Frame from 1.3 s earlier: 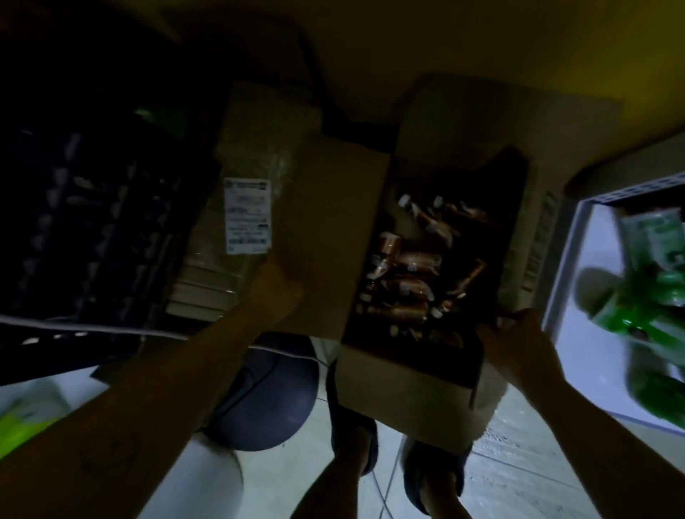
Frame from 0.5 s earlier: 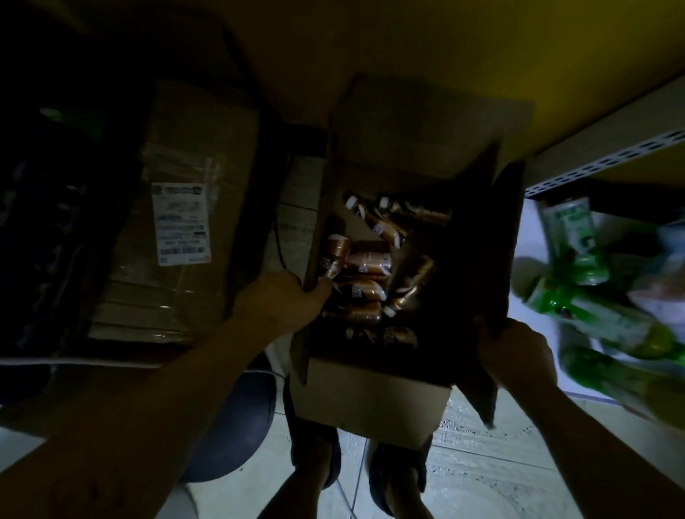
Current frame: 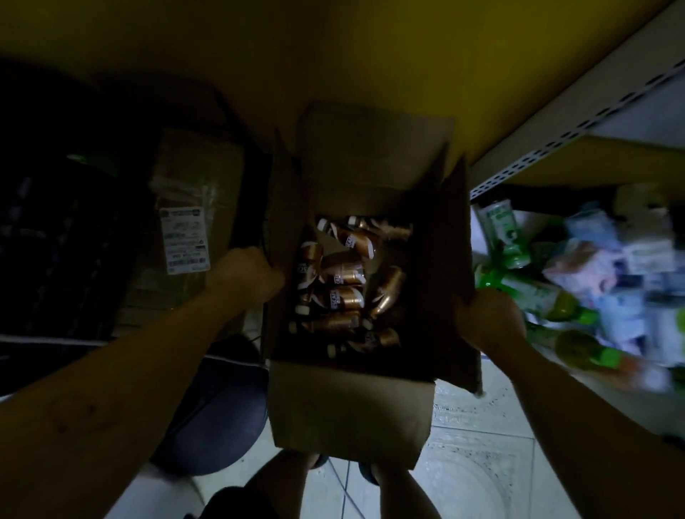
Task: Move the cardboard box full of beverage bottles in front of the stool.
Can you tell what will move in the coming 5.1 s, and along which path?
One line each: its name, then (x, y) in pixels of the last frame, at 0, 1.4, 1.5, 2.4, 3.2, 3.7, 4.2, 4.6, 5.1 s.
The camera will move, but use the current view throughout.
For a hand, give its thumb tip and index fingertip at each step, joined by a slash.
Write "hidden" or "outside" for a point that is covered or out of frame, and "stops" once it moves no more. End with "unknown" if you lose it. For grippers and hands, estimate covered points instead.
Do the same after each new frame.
open cardboard box: (362, 289) hidden hidden hidden hidden hidden hidden outside outside
brown Nescafe bottle: (330, 322) hidden hidden hidden hidden hidden hidden outside outside
brown Nescafe bottle: (367, 342) hidden hidden hidden hidden hidden hidden outside outside
brown Nescafe bottle: (335, 299) hidden outside outside outside outside outside outside outside
brown Nescafe bottle: (385, 293) outside outside outside outside outside outside outside outside
brown Nescafe bottle: (308, 263) hidden hidden outside outside outside outside outside outside
brown Nescafe bottle: (340, 273) outside outside outside outside outside outside outside outside
brown Nescafe bottle: (349, 239) outside outside outside outside outside outside outside outside
brown Nescafe bottle: (382, 228) outside outside outside hidden outside outside outside outside

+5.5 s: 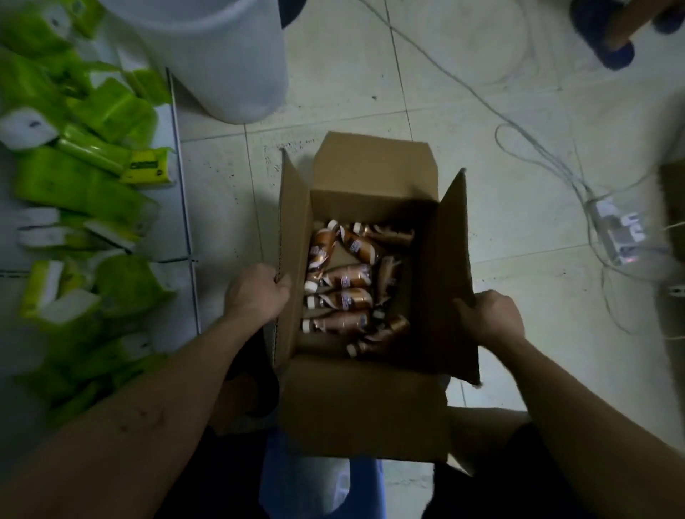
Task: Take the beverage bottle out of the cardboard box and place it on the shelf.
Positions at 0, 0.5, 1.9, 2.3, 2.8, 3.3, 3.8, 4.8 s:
open cardboard box: (366, 289) (363, 305) (362, 270) stops
brown Nescafe bottle: (340, 322) (338, 343) (344, 312) (335, 312) (211, 344) hidden hidden hidden
brown Nescafe bottle: (381, 335) (377, 356) (370, 329) (370, 322) (319, 296) outside hidden hidden
left hand: (287, 272)/(277, 297) (250, 285)/(234, 275) (328, 318)/(329, 297) (337, 312)/(330, 299) (232, 344)/(208, 325) unknown
right hand: (457, 299)/(468, 322) (463, 295)/(486, 286) (372, 323)/(375, 311) (377, 321)/(373, 304) (317, 350)/(323, 309) outside unknown

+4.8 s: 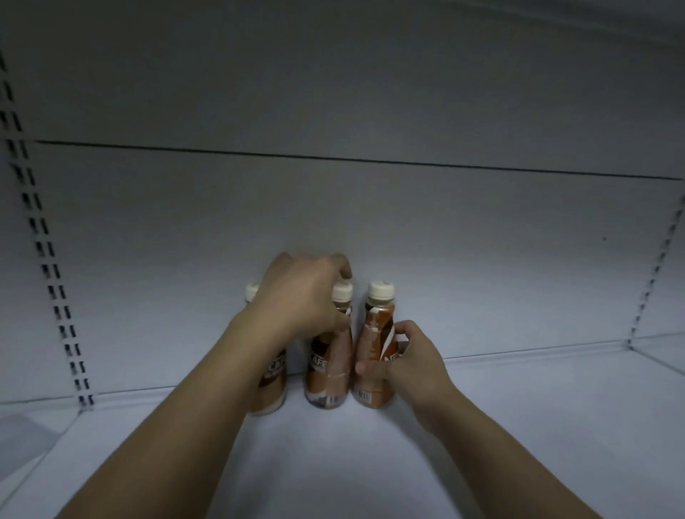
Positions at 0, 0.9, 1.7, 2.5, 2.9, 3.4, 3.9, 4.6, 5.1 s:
brown Nescafe bottle: (330, 353) (296, 356) hidden hidden hidden hidden hidden hidden hidden
brown Nescafe bottle: (375, 346) (350, 342) (360, 370) stops
left hand: (352, 310)/(350, 272) (322, 307)/(324, 278) outside unknown
right hand: (356, 374)/(380, 343) (346, 379)/(362, 355) outside unknown

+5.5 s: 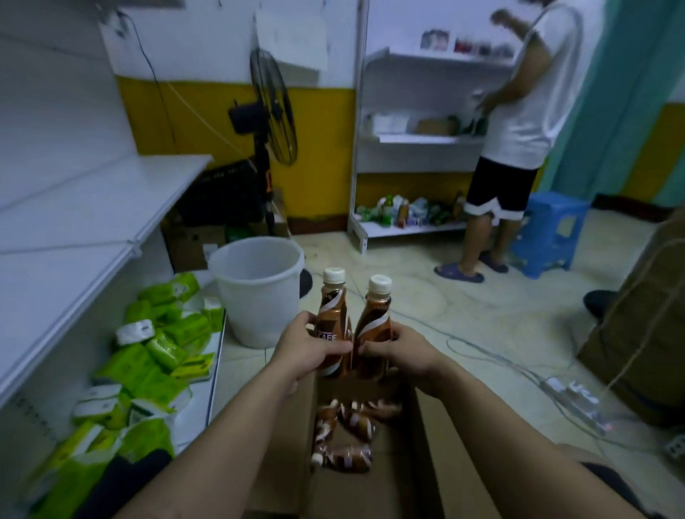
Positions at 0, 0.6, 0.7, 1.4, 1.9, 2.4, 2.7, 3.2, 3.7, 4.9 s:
brown Nescafe bottle: (333, 324) (236, 176) (190, 174) hidden hidden hidden hidden hidden hidden hidden
brown Nescafe bottle: (374, 329) (290, 170) (250, 165) outside hidden hidden hidden hidden hidden hidden
left hand: (354, 346)/(329, 321) (264, 207)/(225, 173) (222, 204)/(183, 168) unknown
right hand: (359, 352)/(361, 339) (269, 191)/(275, 190) (227, 188)/(234, 187) outside unknown

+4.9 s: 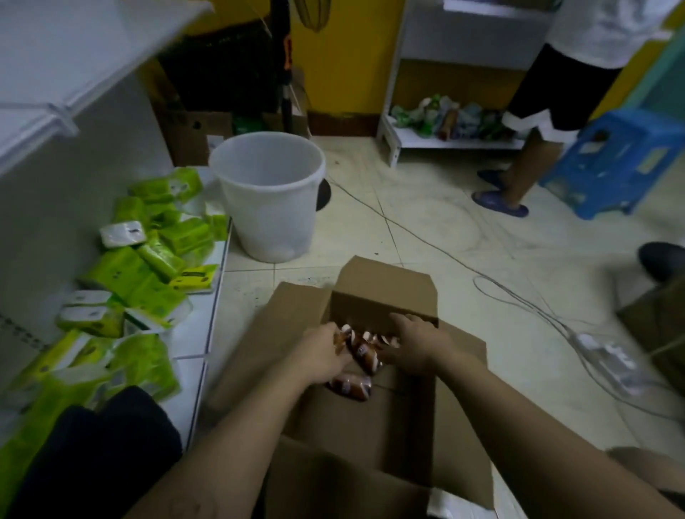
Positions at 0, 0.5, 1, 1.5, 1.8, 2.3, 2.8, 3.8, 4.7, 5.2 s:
brown Nescafe bottle: hidden (336, 339) (333, 345) (342, 349) (331, 319) (206, 143) hidden hidden hidden hidden
brown Nescafe bottle: (349, 386) (349, 386) (351, 382) (375, 373) (389, 332) (321, 115) hidden hidden hidden hidden
left hand: (353, 357)/(344, 340) (344, 381)/(332, 360) (339, 375)/(320, 348) (347, 345)/(333, 342) (341, 312)/(315, 308) (234, 17)/(192, 53) unknown
right hand: (373, 350)/(390, 310) (363, 406)/(375, 376) (354, 397)/(351, 368) (380, 394)/(386, 373) (378, 352)/(393, 331) (289, 170)/(321, 111) unknown

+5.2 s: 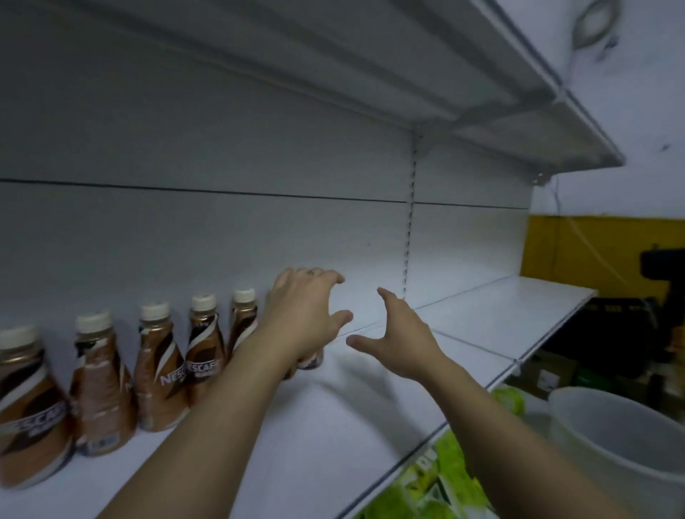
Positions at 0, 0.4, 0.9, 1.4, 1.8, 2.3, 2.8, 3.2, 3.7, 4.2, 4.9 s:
brown Nescafe bottle: outside outside outside outside outside outside outside outside outside outside (656, 311)
left hand: (354, 307)/(345, 272) (562, 387)/(540, 335) outside outside outside outside outside outside outside outside outside/(631, 297)
right hand: (344, 334)/(381, 284) (548, 384)/(587, 321) outside outside outside outside outside outside outside outside outside

